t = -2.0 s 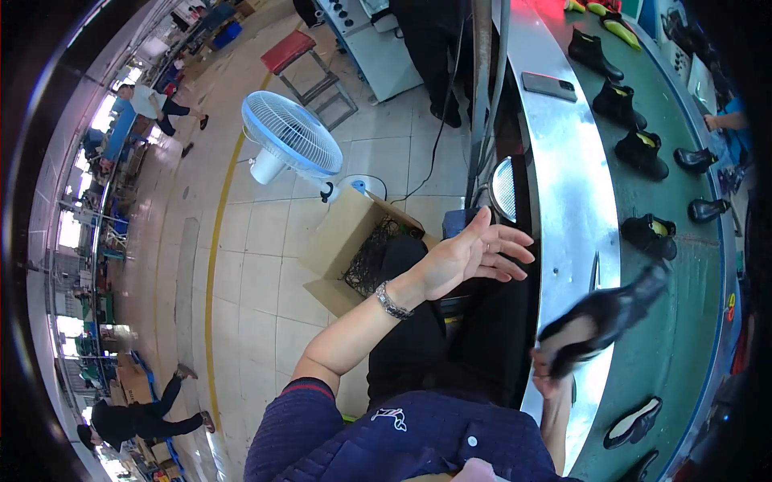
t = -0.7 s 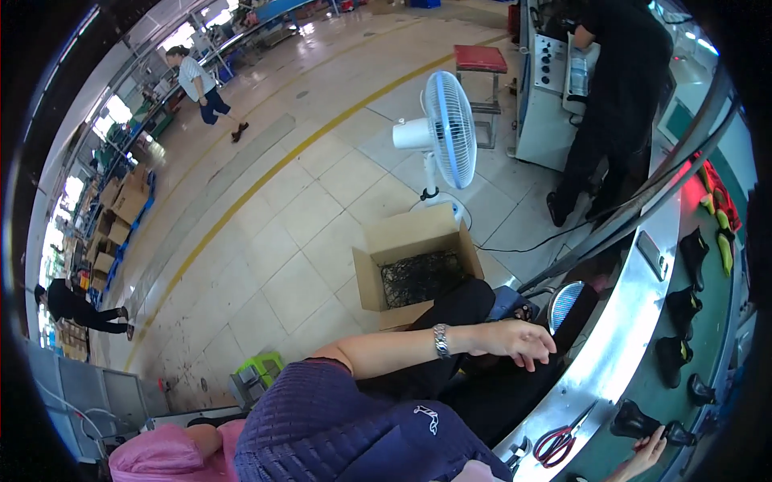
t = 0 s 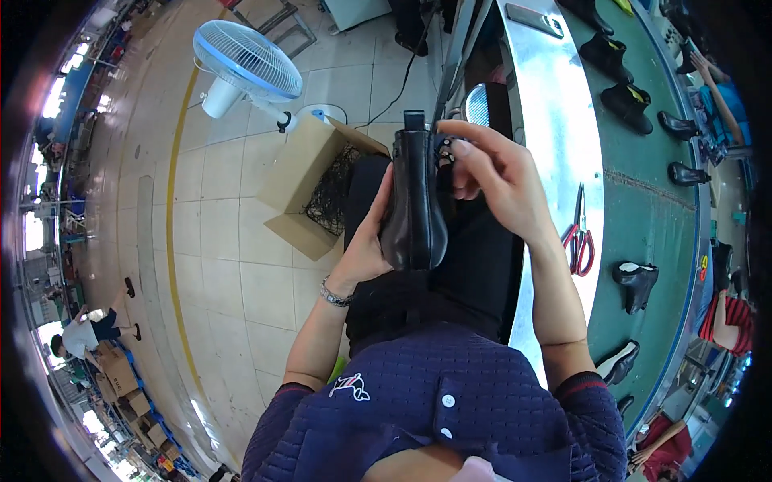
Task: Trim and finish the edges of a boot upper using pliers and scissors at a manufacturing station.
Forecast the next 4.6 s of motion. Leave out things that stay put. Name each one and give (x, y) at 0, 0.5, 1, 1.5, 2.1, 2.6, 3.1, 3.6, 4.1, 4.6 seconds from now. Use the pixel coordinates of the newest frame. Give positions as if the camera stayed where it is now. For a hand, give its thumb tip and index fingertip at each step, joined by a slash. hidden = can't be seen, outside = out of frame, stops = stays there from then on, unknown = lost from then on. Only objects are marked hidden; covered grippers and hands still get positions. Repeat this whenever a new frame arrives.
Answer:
black ankle boot: (414, 199) (359, 218) (402, 231) (410, 214) (398, 213) (401, 215) (404, 215) (407, 222) (410, 225) (403, 225)
green-handled pliers: (547, 296) (547, 296) (544, 295) (453, 198) (432, 183) (432, 173) (419, 162) (416, 136) (557, 172) (553, 194)
red-handled scissors: (579, 235) (579, 235) (579, 235) (579, 235) (579, 235) (579, 235) (579, 235) (579, 235) (579, 235) (566, 252)
left hand: (426, 258)/(389, 164) (340, 216)/(350, 210) (402, 202)/(399, 198) (397, 190)/(396, 172) (408, 167)/(406, 156) (398, 188)/(405, 168) (400, 193)/(409, 167) (399, 184)/(395, 168) (386, 185)/(408, 157) (382, 180)/(401, 156)
right hand: (464, 146)/(450, 135) (569, 245)/(586, 234) (536, 307)/(553, 296) (474, 235)/(470, 200) (448, 202)/(452, 165) (469, 204)/(453, 164) (457, 189)/(432, 137) (432, 177)/(412, 120) (547, 185)/(569, 162) (557, 273)/(568, 265)

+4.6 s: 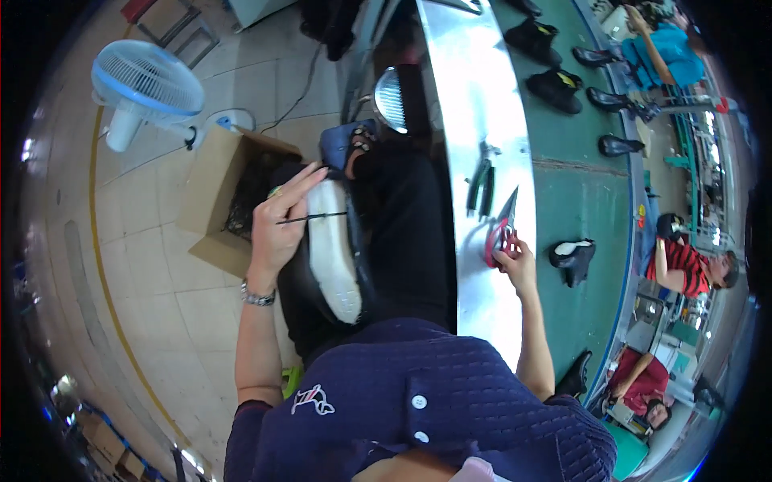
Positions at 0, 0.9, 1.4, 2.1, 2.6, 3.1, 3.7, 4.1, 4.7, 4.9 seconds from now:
black ankle boot: (333, 247) (348, 242) (294, 260) (390, 209) (394, 155) (390, 161) (399, 181) (392, 174) (387, 179) (392, 176)
green-handled pliers: (482, 178) (482, 178) (482, 178) (482, 178) (488, 172) (475, 181) (448, 194) (468, 172) (461, 154) (464, 155)
red-handled scissors: (502, 231) (380, 280) (393, 271) (510, 260) (518, 256) stops
left hand: (303, 199)/(319, 171) (341, 224)/(336, 218) (225, 233)/(212, 229) (421, 218)/(418, 186) (404, 136)/(391, 129) (402, 134)/(379, 121) (401, 209)/(400, 160) (404, 199)/(404, 160) stops
right hand: (496, 252)/(505, 242) (401, 282)/(410, 316) (424, 267)/(412, 290) (511, 254)/(526, 247) (472, 176)/(493, 157) (456, 189)/(448, 144) (430, 218)/(435, 176) (461, 199)/(444, 154) (448, 174)/(453, 127) (446, 172)/(458, 128)

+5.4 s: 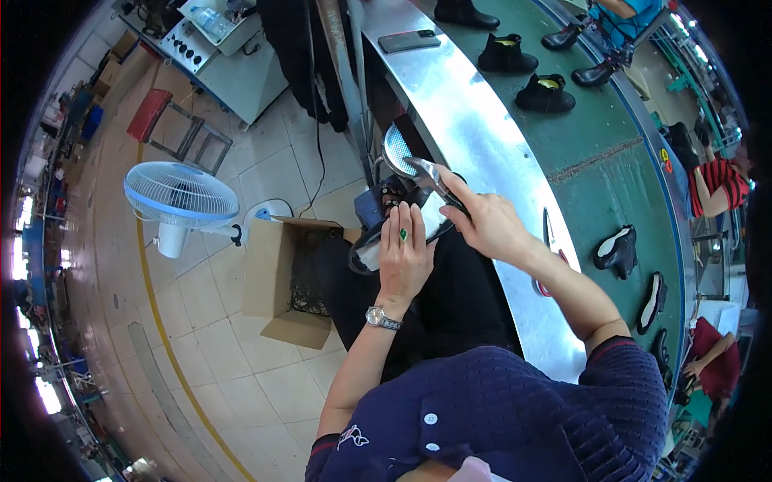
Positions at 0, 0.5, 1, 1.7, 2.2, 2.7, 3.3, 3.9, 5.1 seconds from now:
black ankle boot: (410, 227) (417, 221) (412, 219) (410, 220) (415, 223) (387, 292) stops
green-handled pliers: (442, 188) (435, 209) (407, 218) (394, 217) (393, 237) (412, 281) (366, 319) (380, 306) (349, 286)
left hand: (432, 240)/(415, 206) (418, 246)/(399, 207) (411, 249)/(397, 220) (397, 262)/(372, 228) (397, 266)/(364, 230) (396, 315)/(358, 292) (374, 317)/(363, 304) (369, 283)/(369, 256) (380, 290)/(372, 261)
right hand: (450, 215)/(443, 170) (448, 227)/(433, 187) (437, 238)/(408, 192) (421, 243)/(402, 192) (415, 253)/(394, 209) (442, 295)/(417, 251) (417, 313)/(376, 295) (426, 303)/(379, 292) (387, 285)/(342, 263)

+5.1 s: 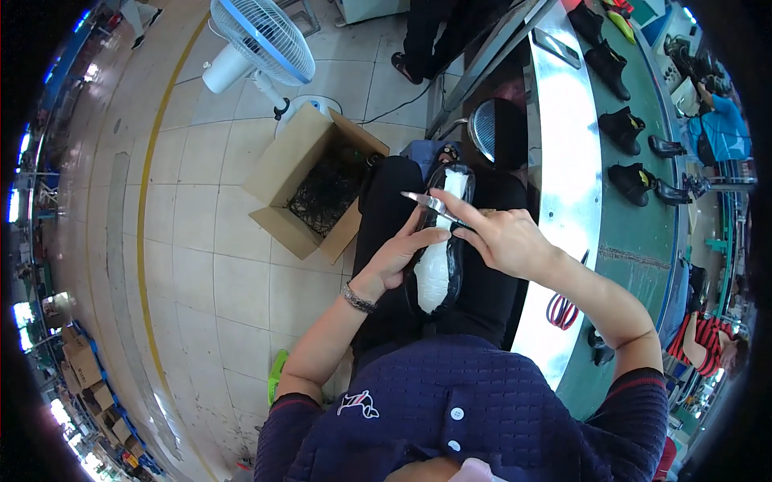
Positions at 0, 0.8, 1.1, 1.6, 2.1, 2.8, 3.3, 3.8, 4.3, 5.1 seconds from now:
black ankle boot: (439, 239) (444, 237) (443, 237) (441, 238) (440, 239) (431, 231) (425, 238) (453, 218) (555, 230) (599, 359)
green-handled pliers: (444, 210) (465, 279) (451, 280) (417, 262) (431, 247) (412, 250) (529, 227) (542, 261) stops
left hand: (444, 233)/(435, 202) (405, 237)/(427, 225) (425, 246)/(419, 215) (430, 273)/(415, 233) (419, 258)/(410, 225) (439, 303)/(439, 273) (454, 263)/(435, 203) (462, 279)/(462, 192) (559, 275)/(547, 200) (483, 253)/(491, 231)
right hand: (461, 232)/(438, 185) (496, 279)/(434, 270) (491, 275)/(440, 261) (452, 271)/(413, 233) (466, 265)/(429, 222) (457, 260)/(419, 215) (523, 246)/(543, 208) (516, 282)/(540, 241) (574, 280)/(568, 269) (621, 175)/(636, 181)

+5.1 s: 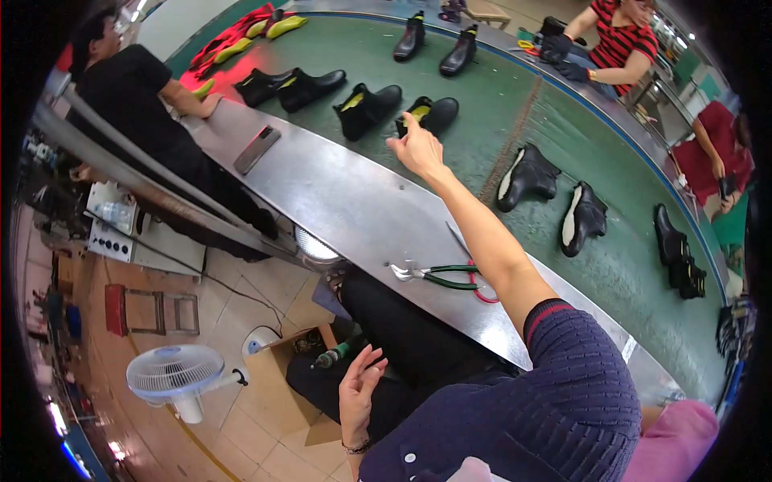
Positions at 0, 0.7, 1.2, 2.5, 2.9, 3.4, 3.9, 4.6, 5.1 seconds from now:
black ankle boot: (431, 117) (370, 290) (317, 358) (347, 411) (364, 382) (364, 379) (362, 380) stops
green-handled pliers: (434, 275) (434, 275) (434, 275) (446, 265) (393, 317) (345, 359) (346, 355) (318, 370) (285, 358)
left hand: (378, 371)/(370, 347) (366, 374)/(323, 334) (387, 355)/(361, 309) (340, 429)/(339, 413) (335, 390)/(333, 374) (305, 375)/(297, 368) (303, 378)/(294, 370) (321, 386)/(306, 370) (312, 383)/(298, 374)
right hand: (392, 143)/(407, 119) (353, 215)/(358, 202) (351, 407)/(325, 343) (458, 281)/(449, 253) (391, 339)/(381, 329) (334, 376)/(327, 353) (352, 368)/(328, 347) (341, 372)/(294, 358) (314, 373)/(268, 345)

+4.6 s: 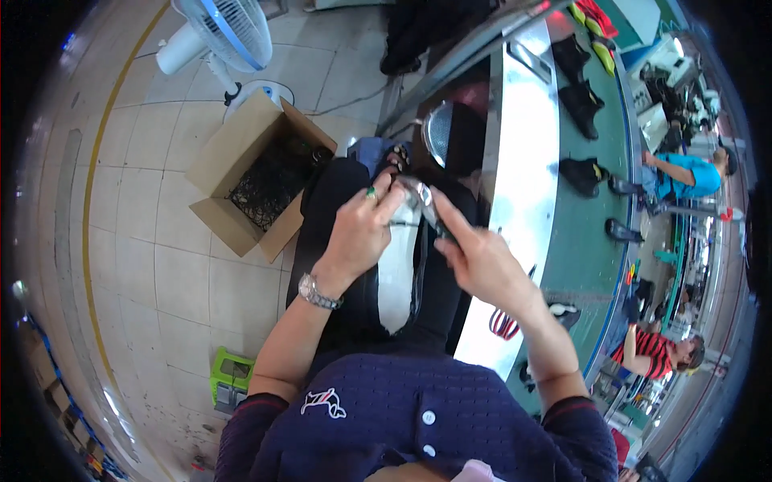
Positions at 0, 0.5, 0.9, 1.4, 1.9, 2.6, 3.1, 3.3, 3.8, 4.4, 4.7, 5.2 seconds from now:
black ankle boot: (398, 257) (398, 259) (399, 258) (385, 257) (376, 250) (387, 254) (399, 255) (393, 255) (393, 255) (445, 186) (432, 177) (467, 204)
green-handled pliers: (432, 214) (476, 185) (500, 221) (503, 243) (503, 243) (503, 243) (503, 243) (503, 243) (503, 243) (503, 229) (503, 249) (513, 238)
red-handled scissors: (507, 317) (507, 317) (507, 317) (514, 304) (505, 295) (440, 309) (432, 309) (428, 311) (508, 298) (518, 316) stops
left hand: (377, 215)/(399, 191) (381, 203)/(392, 184) (380, 200)/(398, 165) (362, 198)/(397, 178) (367, 227)/(353, 190) (372, 245)/(366, 217) (392, 215)/(393, 207) (388, 229)/(390, 220) (286, 183)/(275, 160) (453, 189)/(463, 162) (458, 160)/(458, 149) (458, 217)/(460, 166)
right hand: (444, 243)/(442, 183) (454, 221)/(486, 159) (480, 236)/(501, 204) (495, 306)/(512, 307) (490, 309)/(487, 299) (459, 313)/(424, 345) (422, 318)/(410, 335) (410, 320)/(404, 324) (491, 301)/(501, 302) (475, 221)/(501, 221) (500, 233)/(495, 225) (494, 250)/(495, 205)

